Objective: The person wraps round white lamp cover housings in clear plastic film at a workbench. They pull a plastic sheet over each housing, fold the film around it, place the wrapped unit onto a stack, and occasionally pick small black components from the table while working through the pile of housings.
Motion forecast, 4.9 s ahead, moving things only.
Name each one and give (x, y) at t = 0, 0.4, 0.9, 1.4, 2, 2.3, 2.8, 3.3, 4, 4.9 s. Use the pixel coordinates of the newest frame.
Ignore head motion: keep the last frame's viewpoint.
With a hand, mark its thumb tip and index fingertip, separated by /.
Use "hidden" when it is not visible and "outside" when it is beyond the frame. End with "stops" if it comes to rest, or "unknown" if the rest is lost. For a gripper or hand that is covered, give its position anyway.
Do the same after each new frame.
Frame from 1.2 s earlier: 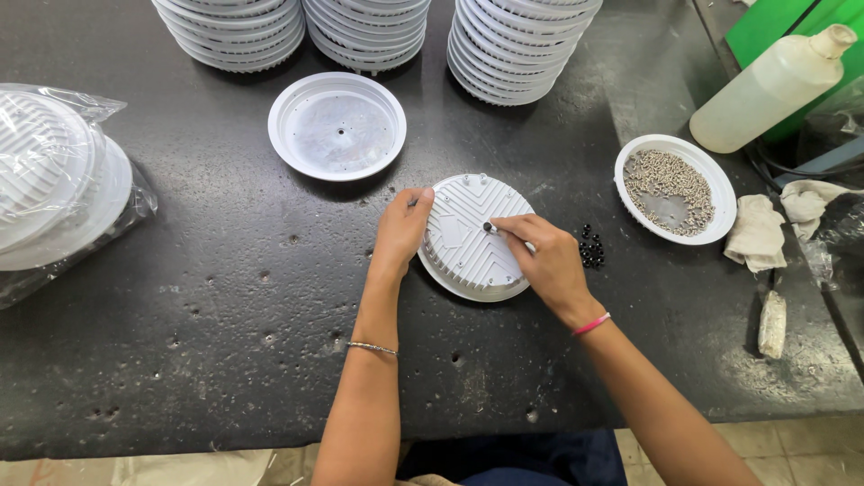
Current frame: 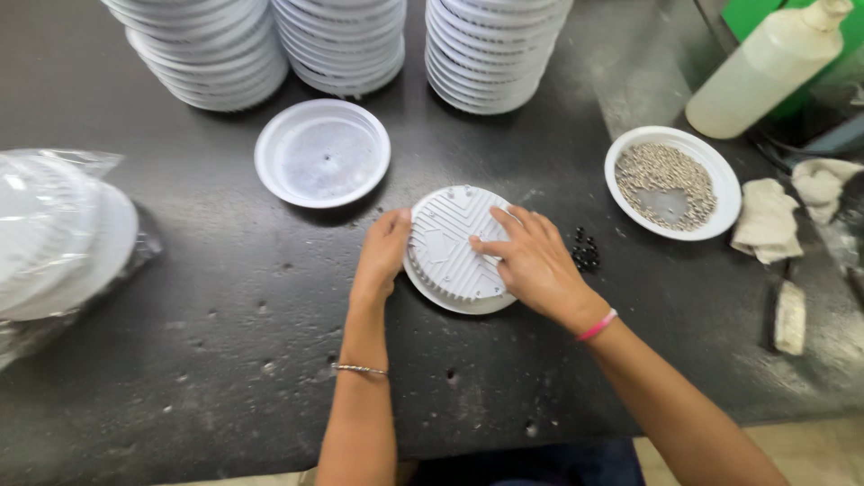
white round ribbed lamp housing: (463, 248) (465, 228) (324, 138) (331, 145) stops
white lamp housing in clear plastic bag: (30, 229) (30, 229) (30, 229) (30, 229) (18, 219) (9, 208) (284, 272) (466, 307) (489, 324) (484, 316)
left hand: (409, 210)/(418, 215) (422, 197)/(427, 201) (344, 176)/(348, 165) (372, 184)/(364, 171) outside outside (206, 258)/(187, 218) (455, 260)/(447, 210) (477, 297)/(473, 285) (454, 249)/(448, 246)
right hand: (507, 262)/(477, 244) (549, 240)/(539, 224) (535, 248)/(525, 238) (537, 249)/(526, 242) (529, 255)/(517, 249) (531, 255)/(519, 250) (525, 262)/(515, 253) (459, 309)/(475, 221) (513, 306)/(519, 293) (592, 268)/(579, 260)

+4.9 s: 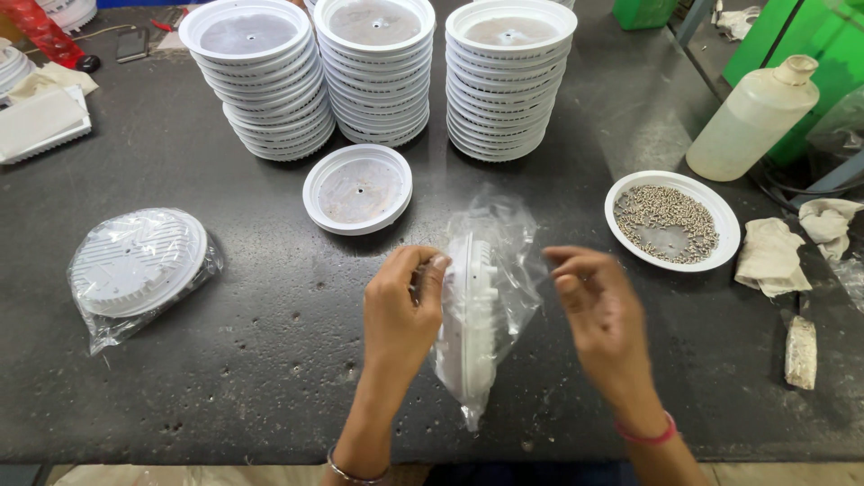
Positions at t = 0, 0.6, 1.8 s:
white lamp housing in clear plastic bag: (470, 317) (540, 351) (523, 361)
left hand: (447, 261)/(444, 260) (546, 278)/(540, 277) (411, 293)/(435, 302)
right hand: (564, 277)/(557, 273) (579, 352)/(588, 294) (564, 341)/(570, 304)

